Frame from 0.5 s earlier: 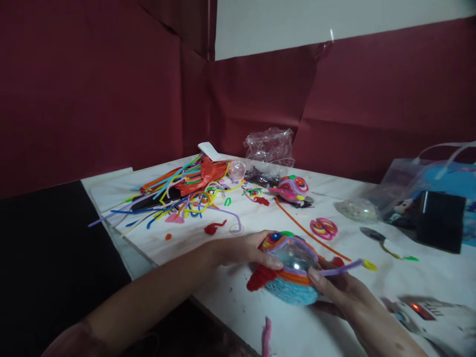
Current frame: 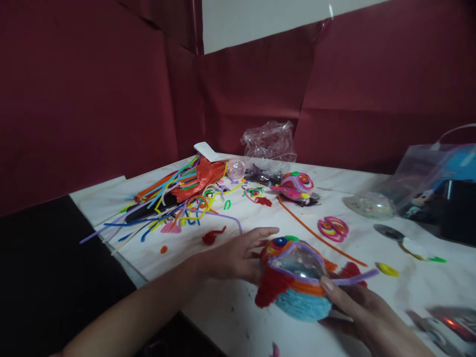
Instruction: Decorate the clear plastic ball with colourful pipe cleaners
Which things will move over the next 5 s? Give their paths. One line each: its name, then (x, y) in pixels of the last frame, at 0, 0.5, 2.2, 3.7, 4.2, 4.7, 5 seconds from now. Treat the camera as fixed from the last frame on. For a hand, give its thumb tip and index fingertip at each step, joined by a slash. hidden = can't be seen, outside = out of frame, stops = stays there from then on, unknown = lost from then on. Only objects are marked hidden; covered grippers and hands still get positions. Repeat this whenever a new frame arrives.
clear plastic ball decorated with pipe cleaners: (296, 278) (296, 276) (291, 255) (280, 244) (278, 242) stops
red pipe cleaner fin: (350, 273) (350, 273) hidden (343, 265) (331, 253) (314, 236) (302, 223)
left hand: (274, 298)/(281, 237) (277, 270)/(276, 270) (293, 264)/(305, 254) (280, 242)/(292, 229) (280, 245)/(291, 227) (273, 242)/(287, 229) (270, 243)/(283, 229)
right hand: (314, 279)/(309, 286) (312, 278)/(311, 288) (311, 245)/(302, 266) (351, 278)/(357, 278) unknown

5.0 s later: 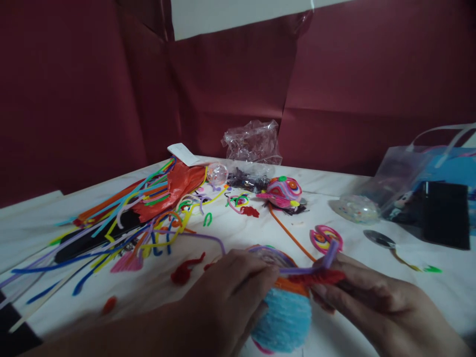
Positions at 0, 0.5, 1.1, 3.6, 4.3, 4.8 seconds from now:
clear plastic ball decorated with pipe cleaners: (277, 298) (274, 296) (276, 298) (280, 298) (290, 310) (301, 328)
red pipe cleaner fin: (318, 279) (312, 275) (310, 276) (303, 331) (315, 356) outside
left hand: (266, 301)/(284, 275) (263, 290)/(280, 252) (269, 285)/(286, 276) (278, 330)/(295, 313) outside/(299, 349) outside
right hand: (311, 280)/(302, 281) (312, 280)/(295, 269) (315, 284)/(298, 272) unknown

